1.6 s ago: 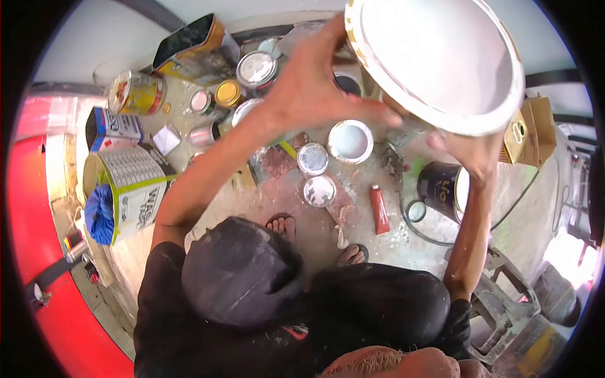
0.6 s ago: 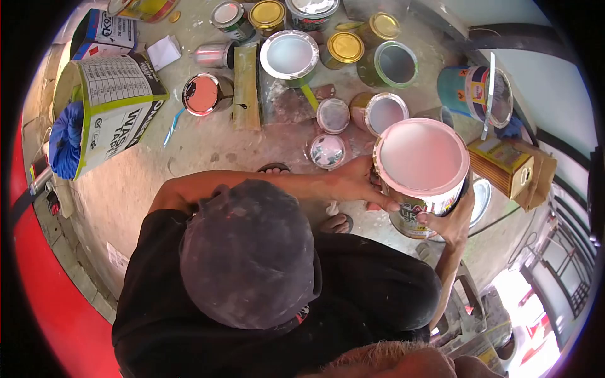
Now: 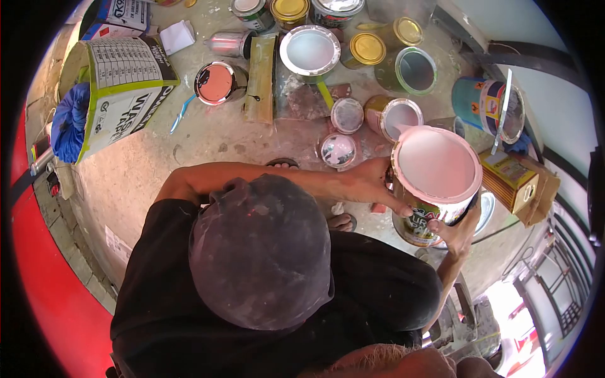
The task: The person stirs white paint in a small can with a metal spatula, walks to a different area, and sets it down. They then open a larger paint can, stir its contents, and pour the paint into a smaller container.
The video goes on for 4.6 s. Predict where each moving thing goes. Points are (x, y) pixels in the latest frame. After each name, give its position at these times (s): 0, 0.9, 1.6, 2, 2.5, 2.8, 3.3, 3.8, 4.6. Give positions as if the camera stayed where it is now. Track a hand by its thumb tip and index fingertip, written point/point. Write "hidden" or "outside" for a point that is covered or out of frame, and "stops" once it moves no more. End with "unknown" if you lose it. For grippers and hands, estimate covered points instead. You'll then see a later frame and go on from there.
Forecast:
large white paint can with olive label: (433, 181) (438, 196) (387, 109) (380, 109) (376, 98) (375, 99) (379, 103) (412, 116) (480, 63)
left hand: (407, 215)/(411, 184) (380, 239)/(394, 156) (339, 164)/(335, 103) (335, 146)/(332, 96) (331, 132)/(332, 90) (333, 130)/(332, 92) (318, 173)/(312, 73) (349, 187)/(377, 40) (456, 65)/(477, 43)
right hand: (429, 222)/(465, 171) (403, 252)/(446, 197) (379, 172)/(440, 83) (367, 146)/(414, 65) (354, 122)/(412, 44) (349, 122)/(404, 44) (368, 185)/(428, 88) (402, 200)/(487, 132) (472, 98)/(519, 108)

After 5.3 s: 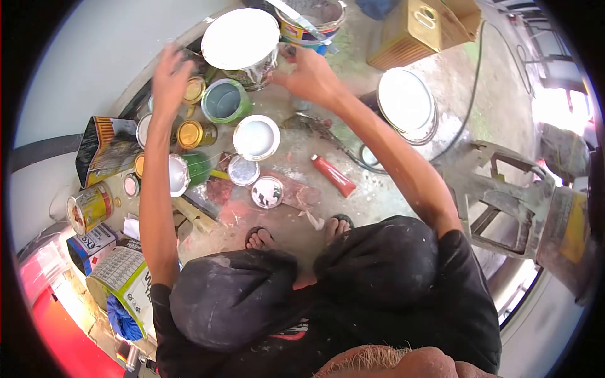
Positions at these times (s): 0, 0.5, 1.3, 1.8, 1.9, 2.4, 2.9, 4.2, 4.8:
large gold lid with white underside: (406, 99) (404, 97) (244, 2) (228, 38) (230, 38) (233, 37) (233, 38) (228, 47) (228, 47)
long metal spatula: (302, 23) (302, 23) (302, 23) (302, 23) (302, 23) (302, 23) (302, 23) (202, 115) (163, 181)
left hand: (188, 61)/(173, 44) (182, 324)/(143, 266) outside/(176, 328) outside/(168, 343) outside/(166, 336) (204, 366)/(157, 315) (211, 368)/(165, 320) (168, 350)/(180, 314) (197, 175)/(160, 173)
right hand: (266, 80)/(282, 54) (435, 115)/(439, 120) (269, 11)/outside (254, 49)/(247, 48) (258, 49)/(248, 48) (245, 51)/(229, 51) (247, 63)/(232, 61) (236, 90)/(245, 89) (162, 189)/(165, 173)

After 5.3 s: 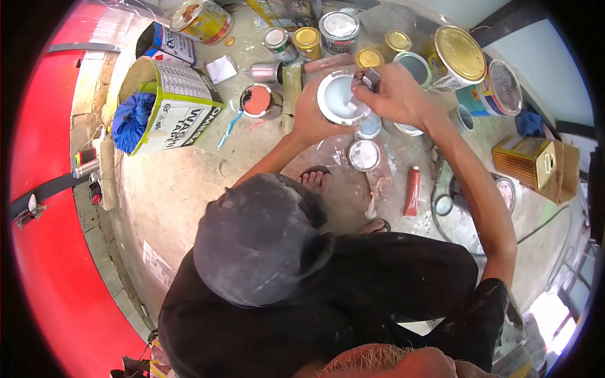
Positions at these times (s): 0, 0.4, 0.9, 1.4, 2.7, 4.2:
long metal spatula: (362, 88) (390, 134) (390, 143) (385, 143) (391, 138) (393, 134)
small green can of white paint: (343, 98) (367, 142) (371, 152) (369, 148) (368, 146) (364, 139)
left hand: (358, 128)/(341, 76) (368, 172)/(366, 114) (370, 182)/(370, 123) (368, 179)/(366, 116) (366, 178)/(362, 114) (364, 172)/(359, 110)
right hand: (359, 90)/(363, 85) (378, 134)/(383, 131) (386, 139)/(393, 137) (384, 139)/(388, 135) (383, 134)/(394, 136) (384, 128)/(391, 124)

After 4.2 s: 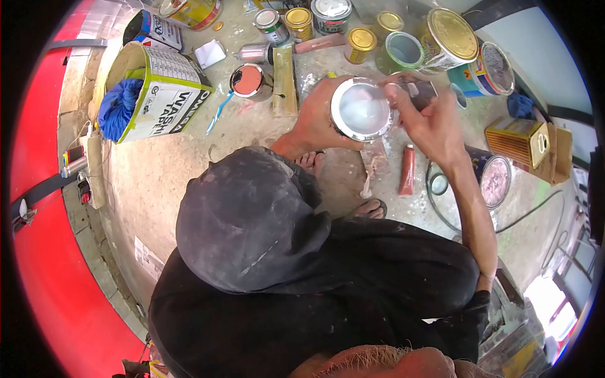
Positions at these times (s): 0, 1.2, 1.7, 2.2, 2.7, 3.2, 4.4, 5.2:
long metal spatula: (395, 95) (383, 107) (380, 108) (387, 98) (388, 94) (403, 85) (422, 77) (403, 61)
small green can of white paint: (361, 110) (359, 110) (356, 103) (356, 102) (355, 101) (351, 94) (341, 84) (329, 58)
right hand: (383, 94)/(389, 92) (374, 102)/(381, 105) (371, 105)/(375, 98) (377, 95)/(386, 91) (382, 90)/(390, 84) (412, 73)/(404, 78) (456, 66)/(446, 68) (441, 64)/(428, 64)

